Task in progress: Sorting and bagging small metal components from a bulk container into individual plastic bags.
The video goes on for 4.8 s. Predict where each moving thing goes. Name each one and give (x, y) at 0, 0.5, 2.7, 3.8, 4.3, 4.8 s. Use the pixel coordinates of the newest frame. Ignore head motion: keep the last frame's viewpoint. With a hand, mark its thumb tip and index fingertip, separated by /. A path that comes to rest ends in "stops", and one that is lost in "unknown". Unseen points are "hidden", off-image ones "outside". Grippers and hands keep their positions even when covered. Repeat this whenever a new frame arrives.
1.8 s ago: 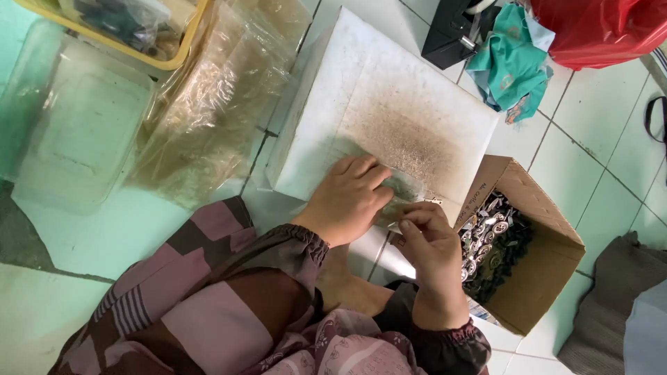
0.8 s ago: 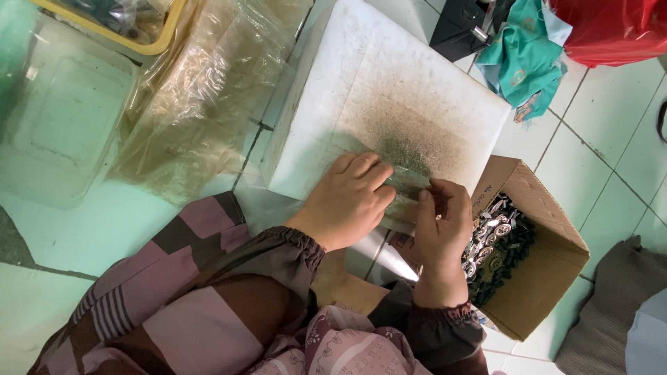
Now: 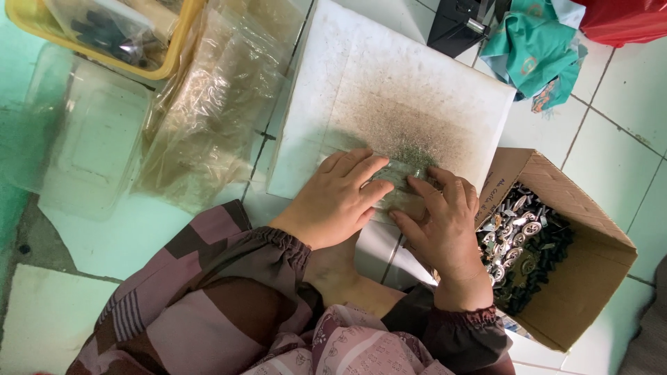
cardboard box of metal parts: (547, 248) (547, 248) (547, 248) (547, 248) (547, 248) (527, 249)
strip of clear tape: (398, 183) (395, 181) (429, 198) stops
left hand: (368, 204)/(382, 186) (372, 204)/(370, 197) (307, 219)/(319, 180) (384, 330)/(361, 311) (412, 351)/(379, 342) (384, 307)/(362, 295)
right hand: (391, 212)/(412, 177) (402, 199)/(405, 200) outside (409, 362)/(415, 340) (430, 316)/(435, 305) (476, 287)/(463, 303)

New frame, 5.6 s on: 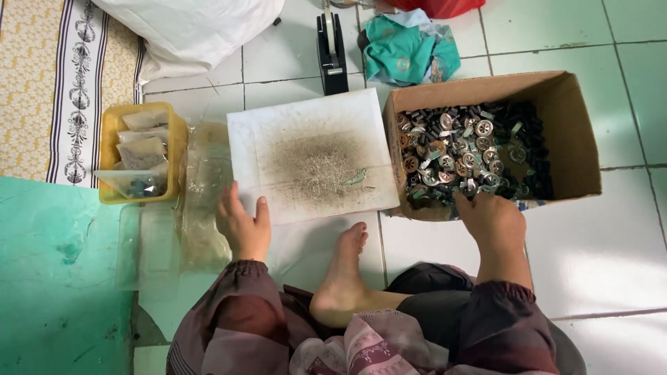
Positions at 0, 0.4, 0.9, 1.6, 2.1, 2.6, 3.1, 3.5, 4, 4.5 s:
stained white box: (313, 156) (314, 153) (309, 146) (317, 138) stops
round slotted metal disc: hidden hidden hidden hidden (449, 156) (356, 144) (348, 146) stops
left hand: (266, 199)/(240, 183) (262, 190)/(233, 174) (256, 181)/(232, 164) (418, 209)/(414, 195) (448, 157)/(454, 134) (353, 146)/(353, 137) (425, 159)/(425, 151) (443, 160)/(450, 142) (359, 150)/(363, 138) (358, 150)/(354, 131)
right hand: (448, 196)/(470, 212) (387, 211)/(405, 177) (390, 218)/(402, 175) (449, 184)/(452, 165) (462, 159)/(456, 154) (459, 156)/(456, 146) (453, 169)/(454, 152) (450, 163)/(448, 154) (441, 170)/(436, 161) (436, 183)/(430, 168)

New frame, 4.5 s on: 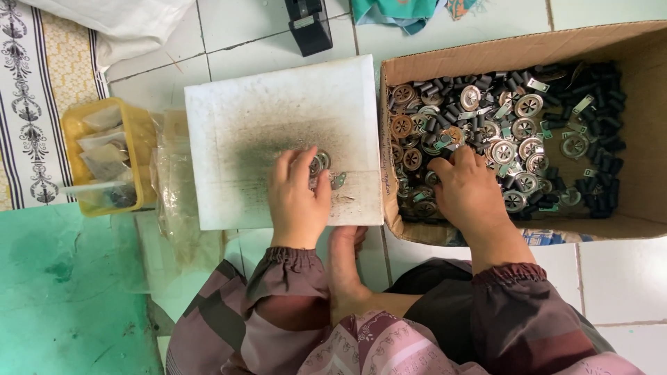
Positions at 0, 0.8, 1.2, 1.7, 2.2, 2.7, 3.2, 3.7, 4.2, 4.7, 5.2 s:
round slotted metal disc: hidden hidden hidden hidden hidden hidden hidden hidden hidden (370, 173) (342, 178)
left hand: (325, 171)/(317, 149) (409, 182)/(418, 160) (343, 172)/(347, 165) (324, 189)/(324, 187) (316, 197)/(318, 185) (322, 193)/(319, 180) (345, 194)/(343, 181) (458, 192)/(467, 179) (455, 191)/(461, 177) (348, 202)/(355, 187) (338, 203)/(330, 183)
right hand: (440, 189)/(435, 168) (428, 173)/(424, 164) (382, 200)/(370, 182) (376, 206)/(364, 197) (339, 231)/(344, 185) (349, 232)/(359, 232) (523, 184)/(522, 171) (507, 164)/(505, 145) (501, 167)/(494, 148) (380, 178)/(371, 168) (478, 147)/(474, 136)

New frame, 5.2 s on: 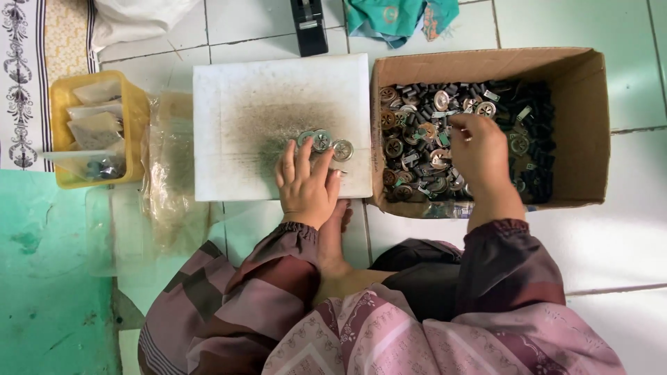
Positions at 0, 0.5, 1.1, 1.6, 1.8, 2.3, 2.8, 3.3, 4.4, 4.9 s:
round slotted metal disc: hidden hidden hidden (393, 137) (332, 168) (324, 165) stops
round slotted metal disc: hidden hidden hidden hidden hidden hidden hidden hidden (360, 163) (299, 177)
left hand: (337, 172)/(330, 153) (428, 194)/(427, 179) (425, 192)/(421, 180) (389, 194)/(398, 183) (323, 190)/(325, 174) (328, 189)/(320, 167) (423, 201)/(422, 194) (424, 199)/(416, 192) (331, 207)/(334, 195) (291, 187)/(286, 175)
right hand: (453, 133)/(450, 123) (452, 159)/(461, 145) (461, 154)/(463, 147) (407, 142)/(400, 134) (345, 164)/(337, 159) (393, 154)/(386, 143) (442, 161)/(444, 151) (477, 158)/(471, 149) (363, 171)/(363, 162) (299, 177)/(293, 171)

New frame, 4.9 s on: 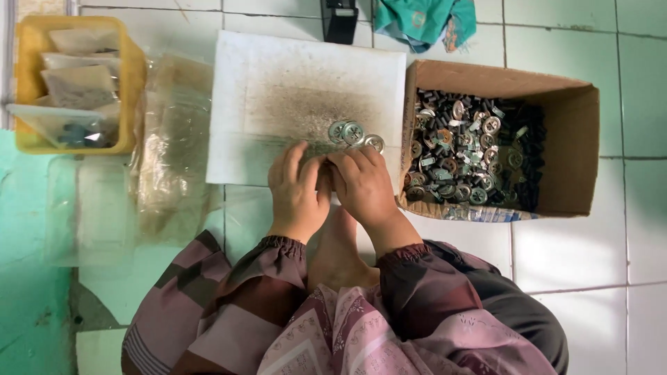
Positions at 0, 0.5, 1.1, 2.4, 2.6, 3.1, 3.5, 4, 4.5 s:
cardboard box of metal parts: (498, 141) (498, 141) (498, 141) (498, 141) (498, 141) (498, 141) (498, 141) (498, 148) (483, 149)
round slotted metal disc: (326, 164) (335, 152) (332, 157) stops
left hand: (323, 173)/(322, 159) (365, 187)/(369, 169) (410, 204)/(412, 187) (425, 183)/(426, 167) (422, 193)/(418, 185) (377, 272)/(378, 259) (363, 273)/(358, 261) (365, 270)/(358, 259) (380, 242)/(361, 248)
right hand: (331, 164)/(328, 156) (421, 148)/(420, 141) (426, 145)/(429, 138) (415, 145)/(417, 129) (425, 154)/(425, 146) (431, 165)/(434, 161) (446, 183)/(450, 187) (482, 171)/(479, 192) (441, 199)/(450, 207)

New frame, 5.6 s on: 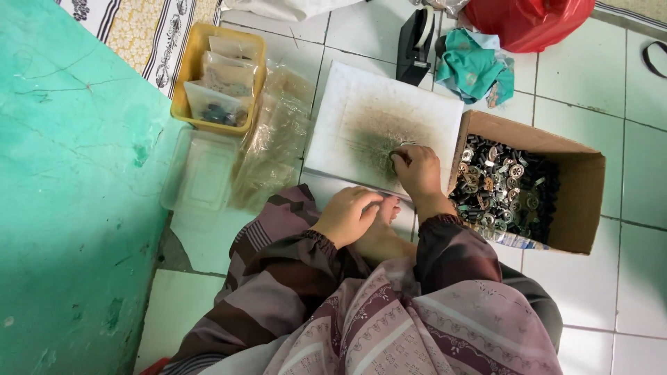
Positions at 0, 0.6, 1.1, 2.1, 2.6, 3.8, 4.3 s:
round slotted metal disc: hidden hidden hidden (470, 162) (427, 162) (422, 166) (422, 166)
clear plastic bag: (273, 141) (273, 141) (273, 141) (273, 141) (273, 141) (279, 139) (298, 148)
left hand: (378, 203)/(381, 196) (397, 141)/(402, 132) (405, 138)/(412, 132) (459, 168)/(469, 154) (362, 215)/(363, 197) (264, 183)/(262, 187) (301, 198)/(297, 208)
right hand: (395, 154)/(399, 148) (505, 177)/(511, 171) (469, 158)/(476, 145) (471, 165)/(474, 159) (430, 177)/(434, 169) (311, 204)/(308, 203) (361, 246)/(363, 226)

